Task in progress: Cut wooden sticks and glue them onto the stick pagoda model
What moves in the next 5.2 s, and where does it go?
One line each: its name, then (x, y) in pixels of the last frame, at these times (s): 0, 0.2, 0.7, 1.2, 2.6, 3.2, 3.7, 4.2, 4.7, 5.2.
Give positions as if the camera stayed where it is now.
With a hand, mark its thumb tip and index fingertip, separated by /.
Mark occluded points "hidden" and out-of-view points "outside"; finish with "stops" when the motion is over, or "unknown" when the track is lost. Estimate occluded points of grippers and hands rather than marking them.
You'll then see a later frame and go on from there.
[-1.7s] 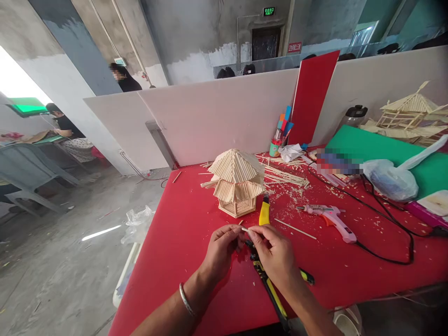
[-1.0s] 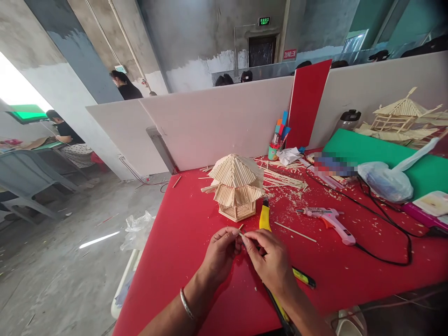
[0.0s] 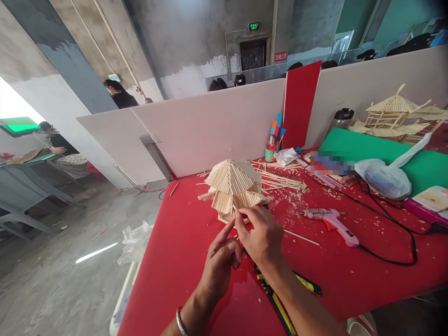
short wooden stick piece: (234, 211) (234, 211) (234, 210) (234, 210) (236, 237) (241, 239) (241, 240) (239, 239) hidden hidden
black and yellow snips: (270, 287) (270, 287) (270, 287) (270, 287) (270, 287) (277, 274) (296, 275) (268, 265) (260, 262) (262, 263)
left hand: (235, 243)/(235, 219) (235, 244)/(236, 219) (236, 243)/(237, 220) (235, 243)/(237, 220) (236, 238)/(233, 235) (240, 241)/(235, 243) (241, 240)/(239, 238) (240, 238)/(238, 239) (244, 244)/(243, 243) (245, 246)/(242, 245)
right hand: (241, 212)/(239, 214) (240, 212)/(238, 214) (239, 213)/(236, 211) (240, 212)/(236, 211) (278, 327)/(263, 262) (290, 305)/(280, 256) (295, 290)/(277, 251) (277, 294)/(264, 245) (267, 284)/(270, 240) (271, 284)/(268, 242)

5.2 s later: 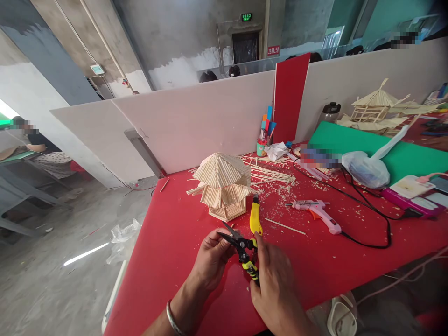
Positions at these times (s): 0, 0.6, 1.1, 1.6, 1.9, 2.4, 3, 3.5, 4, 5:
short wooden stick piece: hidden hidden hidden (219, 234) (230, 232) (229, 232) (228, 235) (230, 239) (243, 244) (230, 239)
black and yellow snips: (245, 254) (245, 254) (245, 255) (247, 255) (254, 265) stops
yellow utility knife: (255, 217) (255, 217) (255, 217) (255, 217) (256, 217) (270, 214) (252, 248) (255, 246) (259, 247) (257, 250)
left hand: (233, 239)/(230, 238) (232, 238)/(232, 237) (233, 239)/(233, 240) (218, 226)/(218, 233) (231, 233)/(231, 238) (231, 234)/(230, 237) (232, 236)/(232, 236) (237, 241)/(235, 241) (248, 248)/(250, 260) (238, 240)/(239, 251)
right hand: (259, 274)/(256, 234) (259, 274)/(256, 234) (258, 273)/(255, 235) (255, 265)/(257, 238) (250, 234)/(259, 229) (269, 223)/(269, 207) (254, 258)/(250, 235) (257, 255)/(253, 236) (250, 244)/(254, 258) (257, 256)/(253, 237)

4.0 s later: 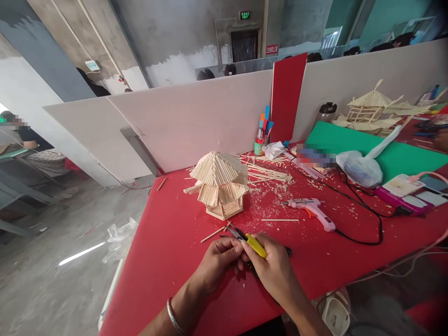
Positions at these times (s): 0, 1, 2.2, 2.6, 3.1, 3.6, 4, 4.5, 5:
short wooden stick piece: (239, 242) (226, 237) (231, 234) (233, 234) (233, 233) (226, 233) (228, 235) (232, 234) (227, 235)
yellow utility knife: (255, 245) (253, 247) (275, 233) (267, 229) (265, 228) (252, 242) (255, 243) (274, 239) (254, 246)
left hand: (244, 245)/(246, 258) (234, 237)/(235, 248) (236, 236)/(237, 241) (236, 235)/(237, 240) (235, 235)/(237, 237) (231, 233)/(234, 240) (233, 235)/(235, 242) stops
right hand: (246, 241)/(250, 256) (253, 253)/(250, 235) (270, 235)/(270, 223) (264, 230)/(265, 220) (261, 231)/(262, 221) (250, 247)/(248, 232) (254, 247)/(250, 231) (273, 242)/(270, 225) (253, 251)/(250, 234)

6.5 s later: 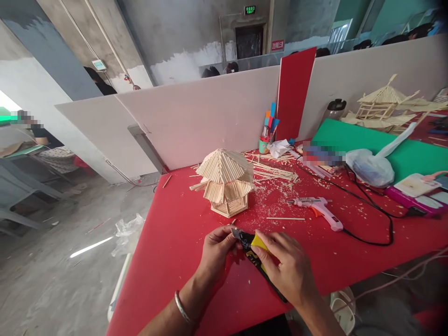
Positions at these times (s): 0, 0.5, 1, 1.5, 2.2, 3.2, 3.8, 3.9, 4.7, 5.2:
black and yellow snips: (255, 260) (255, 260) (255, 260) (255, 260) (255, 260) (255, 260) (255, 253) (261, 250) (262, 254) (249, 249)
yellow utility knife: (259, 243) (262, 242) (266, 241) (259, 243) (264, 242) (290, 235) stops
left hand: (238, 232)/(239, 235) (240, 236)/(239, 240) (238, 231)/(240, 237) (238, 231)/(240, 237) (241, 234)/(242, 243) (237, 230)/(238, 233) (234, 231)/(234, 231) (233, 230)/(232, 231) (227, 225)/(225, 230) (230, 229)/(230, 233)
right hand: (257, 247)/(255, 232) (264, 245)/(263, 228) (264, 246)/(260, 230) (257, 248)/(253, 232) (263, 245)/(260, 230) (263, 240)/(265, 225) (264, 265)/(266, 237) (269, 263)/(270, 237) (266, 280)/(255, 246) (262, 270)/(260, 230)

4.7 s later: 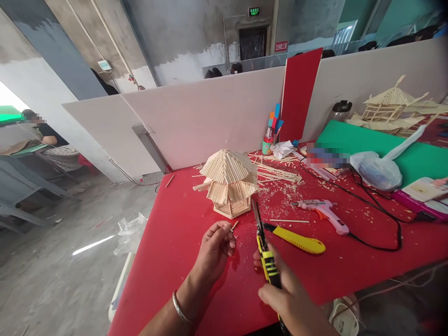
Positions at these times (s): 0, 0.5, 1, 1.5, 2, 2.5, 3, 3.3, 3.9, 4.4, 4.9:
black and yellow snips: (267, 257) (253, 251) (249, 251) (248, 252) (246, 252) (247, 252) (247, 252) (248, 252) (248, 253) (253, 253) (250, 246)
left hand: (231, 226)/(228, 231) (234, 230)/(233, 234) (239, 233)/(238, 237) (238, 235)/(238, 240) (236, 235)/(237, 238) (235, 235)/(237, 241) (233, 236)/(237, 243) (234, 235)/(237, 239) (237, 232)/(233, 236) (244, 233)/(239, 232) (240, 230)/(237, 235)
right hand: (270, 283)/(258, 248) (265, 273)/(264, 232) (261, 272)/(259, 234) (260, 275)/(257, 236) (258, 272)/(258, 235) (257, 271)/(259, 234) (255, 269)/(255, 238) (257, 268)/(256, 239) (262, 274)/(256, 236) (261, 273)/(258, 232) (260, 269)/(260, 230)

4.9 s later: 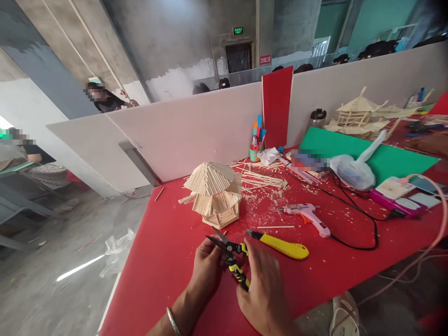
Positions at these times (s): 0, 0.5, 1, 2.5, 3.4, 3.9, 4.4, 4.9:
black and yellow snips: (234, 258) (239, 258) (239, 260) (242, 263) (245, 267) (246, 263) (251, 268) (256, 262)
left hand: (226, 241)/(224, 246) (223, 240)/(223, 247) (224, 243)/(225, 248) (225, 243)/(226, 249) (224, 244)/(224, 252) (223, 242)/(224, 251) (224, 246)/(225, 256) (223, 245)/(224, 248)
right hand: (248, 280)/(246, 239) (253, 279)/(250, 237) (254, 285)/(250, 243) (256, 290)/(248, 248) (262, 294)/(246, 263) (261, 291)/(245, 252) (270, 296)/(249, 254) (267, 288)/(254, 252)

